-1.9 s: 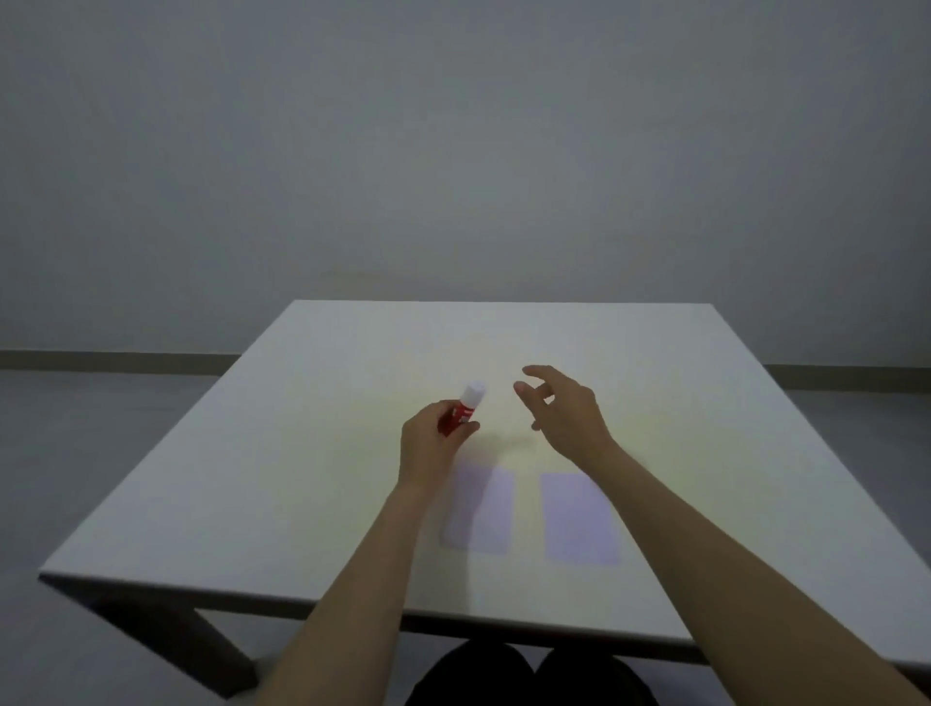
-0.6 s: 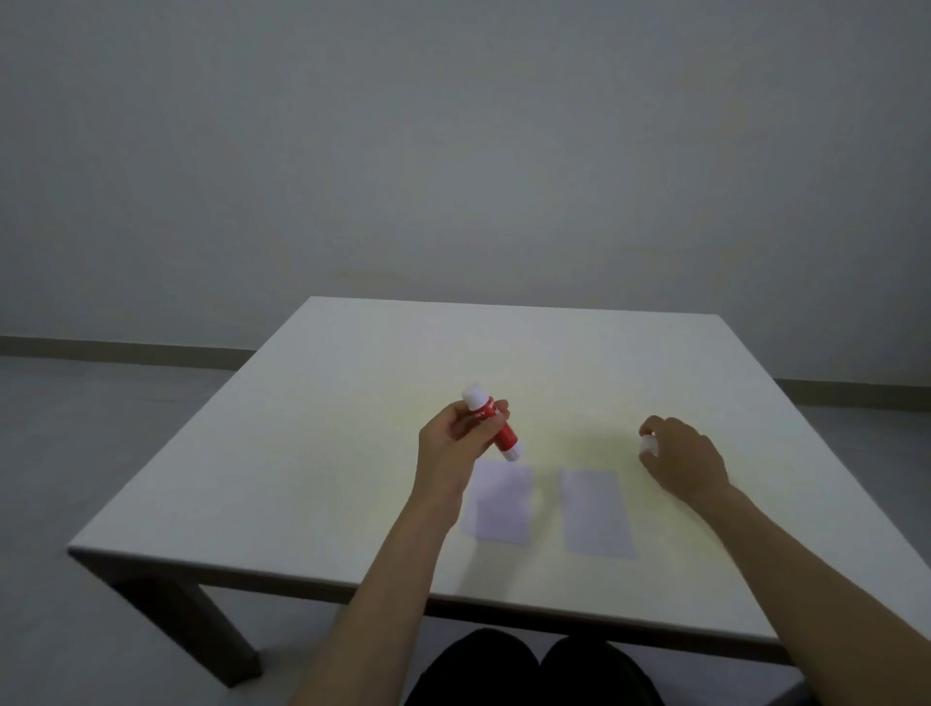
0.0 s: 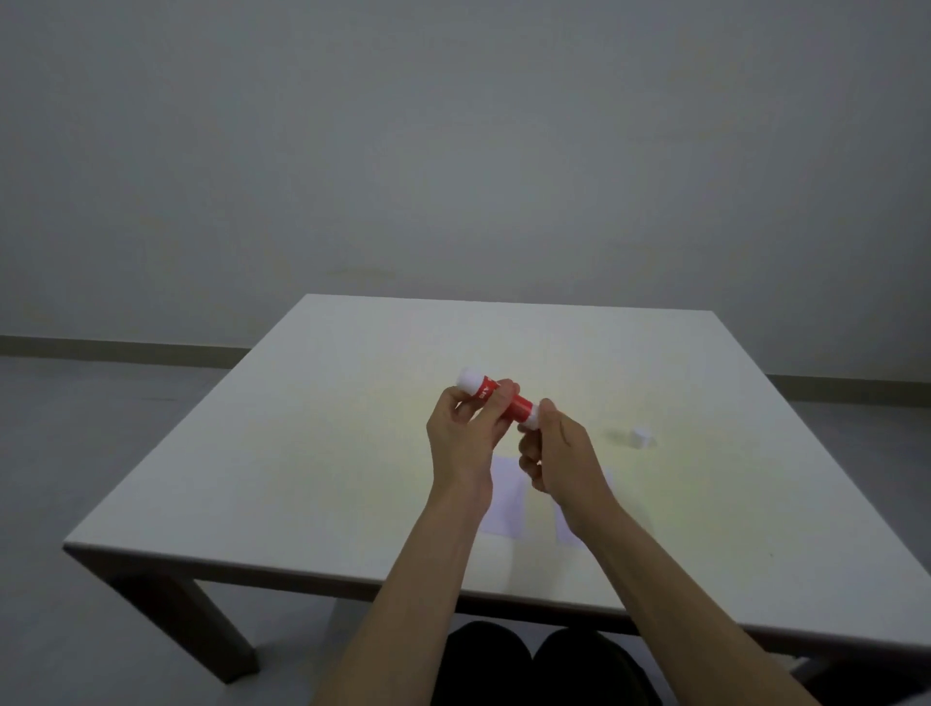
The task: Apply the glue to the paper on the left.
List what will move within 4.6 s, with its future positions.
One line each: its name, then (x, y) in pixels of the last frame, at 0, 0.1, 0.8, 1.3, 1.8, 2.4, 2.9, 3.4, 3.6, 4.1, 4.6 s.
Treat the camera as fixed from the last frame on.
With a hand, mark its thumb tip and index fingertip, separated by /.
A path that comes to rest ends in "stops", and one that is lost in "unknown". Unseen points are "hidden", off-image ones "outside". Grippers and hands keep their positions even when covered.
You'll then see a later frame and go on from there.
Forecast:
red glue stick: (503, 400) (515, 404) (527, 402) (536, 409) (514, 449) (520, 451) (539, 454) (551, 476) (562, 482) (509, 456) (442, 393)
left hand: (507, 387)/(491, 380) (523, 394)/(504, 386) (535, 389)/(520, 391) (524, 417)/(528, 397) (470, 523)/(476, 456) (471, 524)/(475, 451) (470, 526)/(475, 451) (472, 526)/(476, 452) (473, 525)/(475, 451) (501, 460)/(506, 428) (446, 389)/(442, 412)
right hand: (538, 403)/(522, 437) (544, 415)/(543, 447) (554, 404)/(536, 430) (552, 410)/(532, 404) (504, 446)/(516, 456) (509, 449)/(510, 454) (525, 451)/(527, 456) (542, 477)/(540, 473) (555, 480)/(547, 475) (519, 459)/(494, 464) (502, 524)/(503, 505)

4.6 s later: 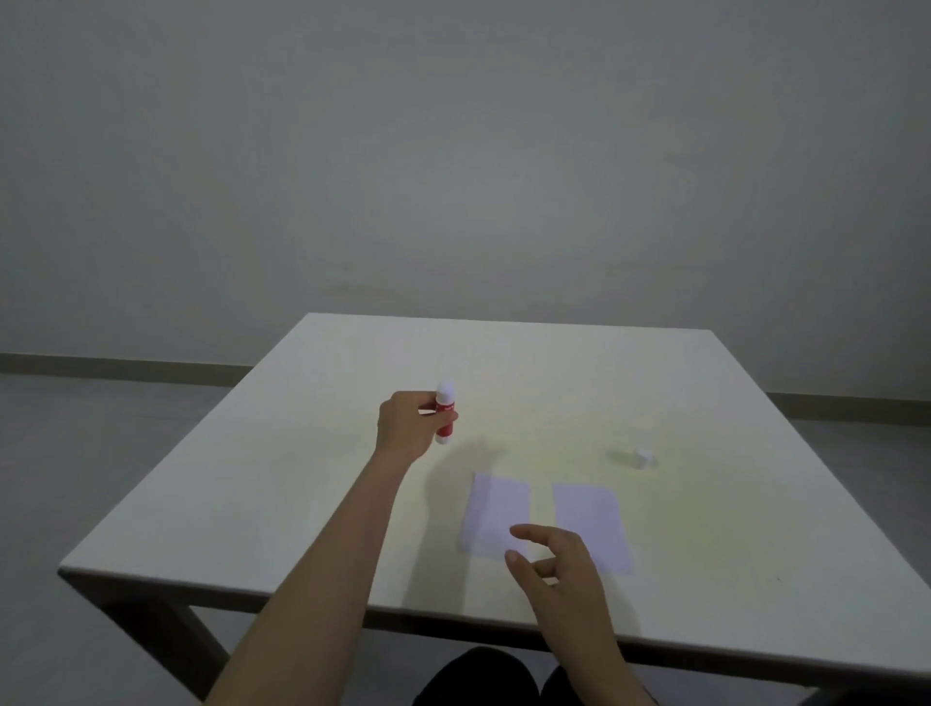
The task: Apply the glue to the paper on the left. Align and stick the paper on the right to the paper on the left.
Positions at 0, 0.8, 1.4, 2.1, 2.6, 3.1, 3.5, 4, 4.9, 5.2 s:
white paper slip with printed text and logo: (496, 515) (502, 509) (521, 477) (599, 482) (601, 517) (600, 522) (598, 529) (600, 529) (591, 527) (572, 525)
left hand: (450, 410)/(446, 433) (458, 429)/(430, 404) (472, 484)/(482, 498) (564, 478)/(566, 485) (572, 518)/(567, 524) (571, 521)/(564, 528) (572, 524)/(552, 502) (585, 546)/(576, 483) (586, 561)/(574, 481) (565, 558)/(554, 480)
right hand: (507, 549)/(508, 528) (452, 589)/(488, 579) (538, 474)/(533, 487) (625, 518)/(630, 540) (629, 554)/(640, 567) (631, 561)/(645, 569) (632, 560)/(651, 563) (624, 538)/(637, 545) (576, 559)/(581, 497) (550, 566)/(554, 503)

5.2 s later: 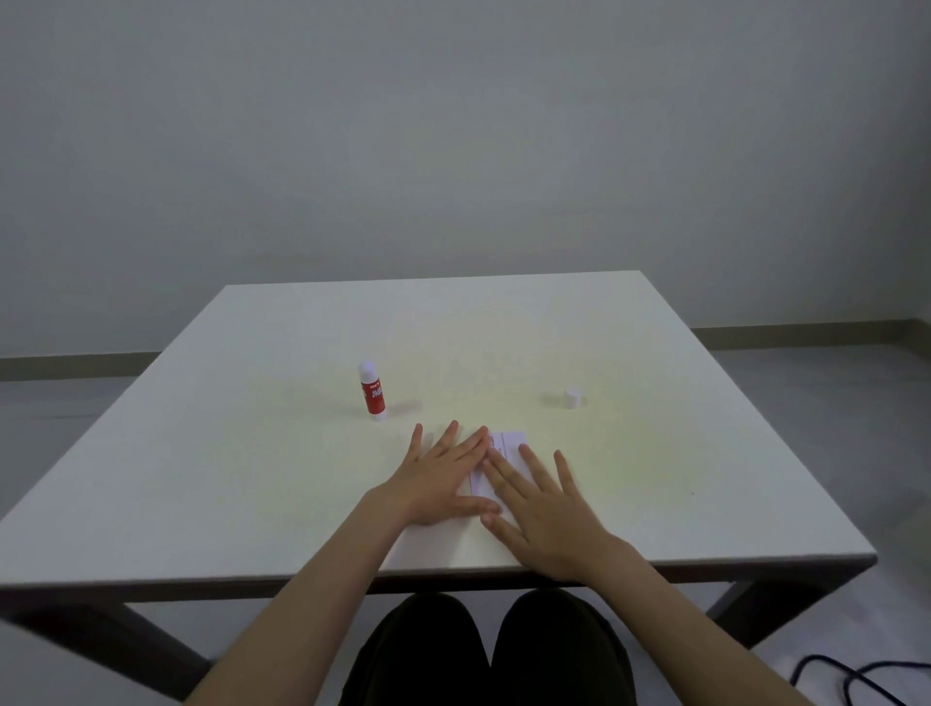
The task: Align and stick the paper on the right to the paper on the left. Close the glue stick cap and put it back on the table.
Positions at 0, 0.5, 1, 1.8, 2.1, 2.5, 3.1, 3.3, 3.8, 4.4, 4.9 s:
red glue stick: (372, 392) (372, 392) (372, 392) (372, 392) (372, 392) (372, 392) (409, 377) (452, 361) (455, 359) (459, 365) (449, 367)
white paper slip with printed text and logo: (499, 469) (468, 472) stops
left hand: (498, 502)/(487, 429) (469, 507)/(460, 429) (469, 508)/(456, 426) (468, 509)/(456, 426) (468, 506)/(452, 423) (389, 409)/(357, 383) (411, 363)/(423, 375) (445, 342)/(461, 336) (449, 341)/(462, 330) (456, 348)/(461, 337) (450, 351)/(444, 341)
right hand: (482, 511)/(485, 451) (485, 501)/(474, 451) (469, 502)/(464, 446) (467, 540)/(453, 474) (495, 507)/(482, 454) (497, 500)/(496, 433) (509, 454)/(501, 444) (500, 377)/(455, 409) (452, 389)/(471, 384) (487, 373)/(447, 384) (447, 403)/(482, 371)

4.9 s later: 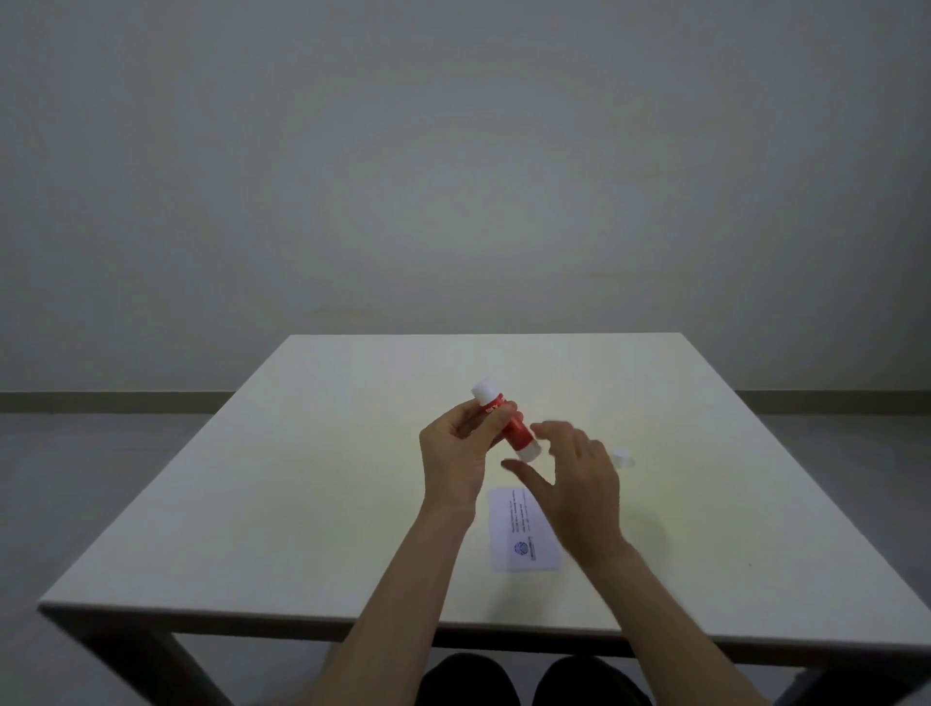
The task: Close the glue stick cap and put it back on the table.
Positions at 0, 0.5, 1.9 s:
red glue stick: (508, 422) (475, 453) (435, 430)
white glue stick cap: (621, 457) (565, 435) (432, 410)
left hand: (509, 408)/(504, 398) (494, 456)/(493, 432) (455, 423)/(426, 427)
right hand: (503, 456)/(535, 427) (565, 444)/(561, 430) (541, 449)/(539, 435)

